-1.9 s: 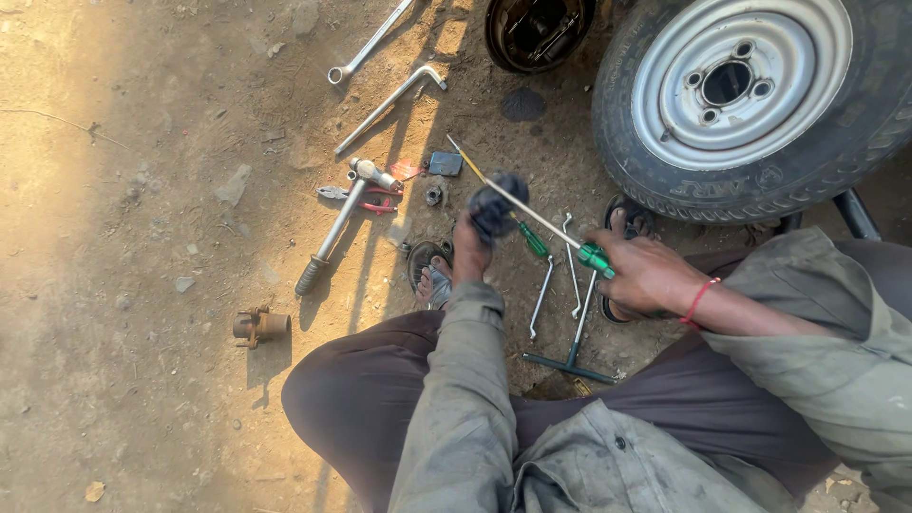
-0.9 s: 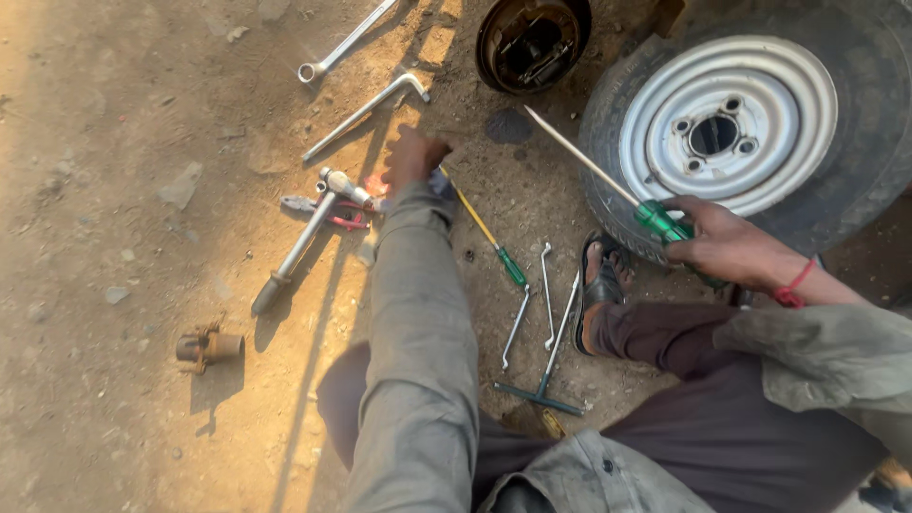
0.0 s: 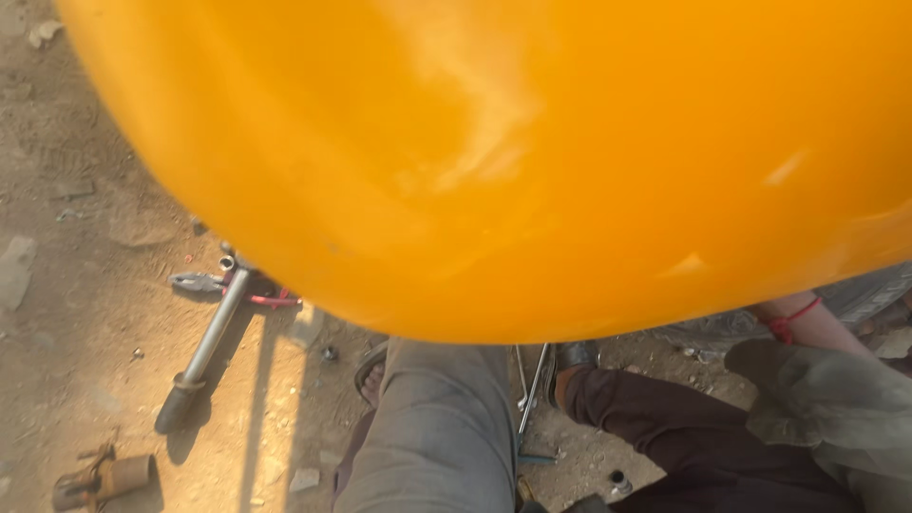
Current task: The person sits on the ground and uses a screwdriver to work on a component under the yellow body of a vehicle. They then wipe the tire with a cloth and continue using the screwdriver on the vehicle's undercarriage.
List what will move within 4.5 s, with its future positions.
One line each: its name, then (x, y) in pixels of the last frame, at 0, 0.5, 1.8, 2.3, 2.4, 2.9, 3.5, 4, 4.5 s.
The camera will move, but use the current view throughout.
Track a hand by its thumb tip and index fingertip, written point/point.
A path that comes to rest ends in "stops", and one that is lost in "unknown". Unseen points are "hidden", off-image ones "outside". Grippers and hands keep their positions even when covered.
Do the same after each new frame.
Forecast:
large green-handled screwdriver with steel shaft: (664, 228) (690, 253) (608, 139) (591, 181) (603, 160) (625, 122) (612, 122) (605, 140) (599, 134)
left hand: (490, 140)/(461, 112) (488, 108)/(464, 88) (467, 50)/(424, 0) (468, 51)/(432, 8) (469, 53)/(434, 5) (470, 54)/(433, 1) (471, 59)/(428, 8) (471, 61)/(425, 5) (467, 58)/(418, 12)
right hand: (672, 247)/(671, 211) (663, 228)/(663, 198) (661, 204)/(631, 147) (656, 221)/(629, 187) (668, 214)/(652, 175) (687, 188)/(687, 134) (671, 190)/(666, 151) (653, 216)/(642, 145) (641, 204)/(630, 144)

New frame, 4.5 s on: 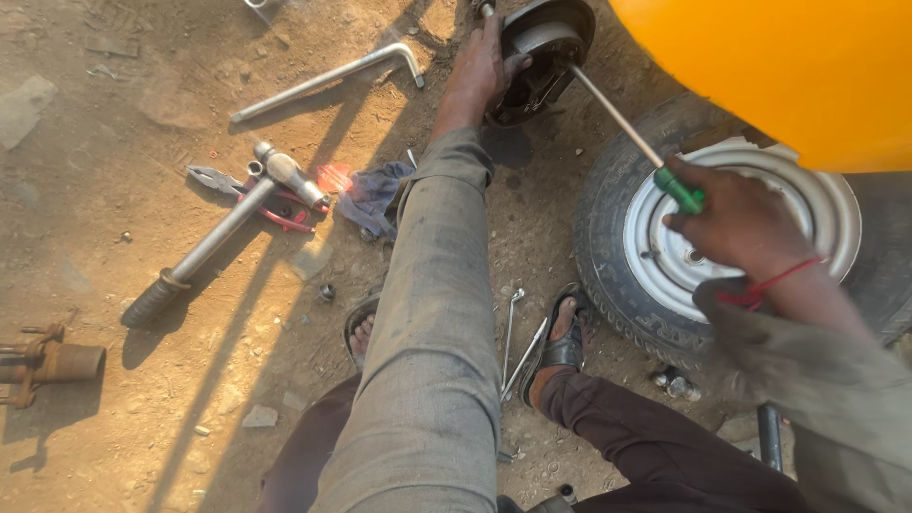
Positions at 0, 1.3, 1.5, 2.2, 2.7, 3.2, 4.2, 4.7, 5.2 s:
large green-handled screwdriver with steel shaft: (646, 150) (599, 183) (594, 184) (699, 338) (593, 350) (540, 366) (517, 299) (490, 361) (490, 361)
blue-grey cloth rag: (375, 200) (375, 200) (375, 200) (375, 200) (375, 200) (382, 198) (429, 193) (569, 289) (580, 366)
left hand: (539, 51)/outside (523, 51)/(492, 8) (525, 52)/(494, 7) (534, 48)/outside (449, 187)/(435, 129) (397, 248)/(380, 211) (452, 159)/(442, 157) (601, 264)/(593, 246) (533, 333)/(544, 275)
right hand: (668, 222)/(670, 166) (609, 254)/(614, 213) (598, 255)/(606, 216) (723, 430)/(735, 375) (591, 402)/(577, 351) (535, 360)/(536, 312) (496, 364)/(492, 313) (505, 291)/(518, 242) (580, 305)/(611, 265)

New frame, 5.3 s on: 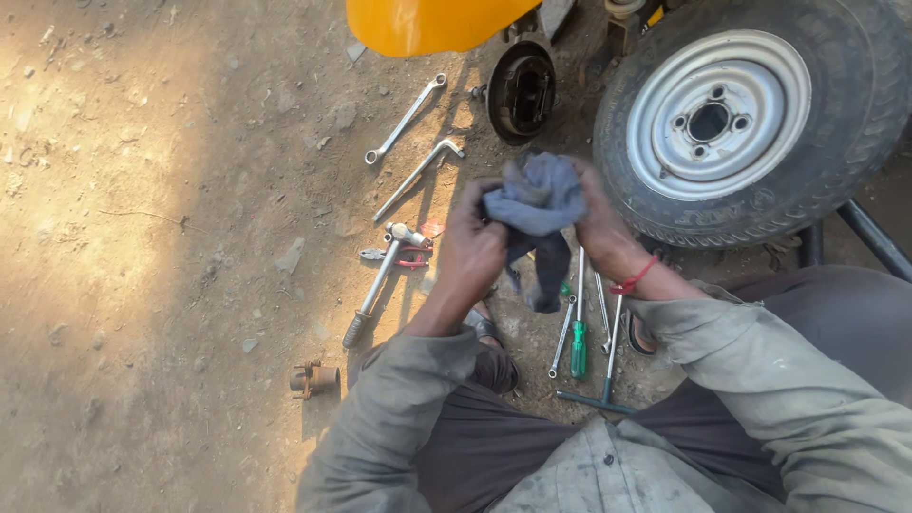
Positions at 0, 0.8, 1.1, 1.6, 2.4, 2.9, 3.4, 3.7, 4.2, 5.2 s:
blue-grey cloth rag: (537, 214) (540, 111) hidden hidden hidden (528, 174) (540, 153) (532, 158) (519, 165) hidden
left hand: (507, 221)/(513, 191) (499, 328)/(495, 272) (492, 351)/(487, 300) (490, 341)/(482, 304) (478, 341)/(483, 310) (484, 350)/(486, 310) (467, 338)/(470, 297) (471, 345)/(472, 303) (478, 359)/(479, 318) (479, 376)/(474, 317)
right hand: (554, 194)/(551, 172) (486, 97)/(498, 74) (489, 105)/(496, 85) (485, 102)/(490, 82) (495, 90)/(496, 72) (538, 133)/(540, 124) (548, 138)/(548, 130) (512, 93)/(511, 80) (532, 139)/(530, 131) (511, 110)/(505, 102)

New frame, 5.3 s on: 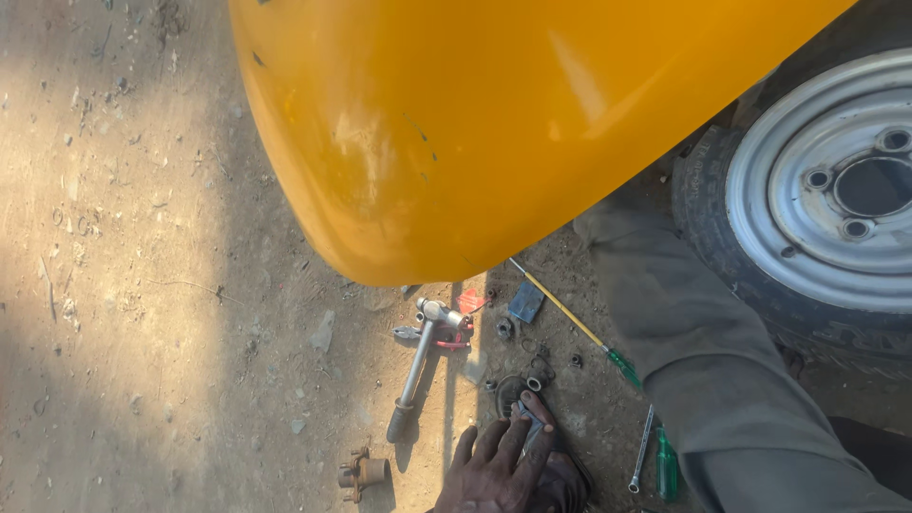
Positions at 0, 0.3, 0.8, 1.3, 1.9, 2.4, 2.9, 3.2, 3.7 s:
blue-grey cloth rag: hidden hidden hidden (506, 320) (687, 339) (637, 435) (520, 411) (521, 415) (586, 462)
left hand: (547, 500)/(540, 431) (546, 496)/(544, 434) (540, 466)/(548, 428) (589, 463)/(592, 383) (637, 482)/(615, 374) (648, 486)/(603, 381) (531, 435)/(476, 383) (524, 442)/(470, 383) (567, 481)/(558, 405)
right hand: (575, 108)/(565, 96) (551, 137)/(540, 128) (536, 139)/(520, 134) (521, 321)/(511, 324) (727, 390)/(693, 320) (661, 470)/(624, 405) (722, 425)/(711, 377) (705, 436)/(692, 394) (682, 407)/(660, 371)

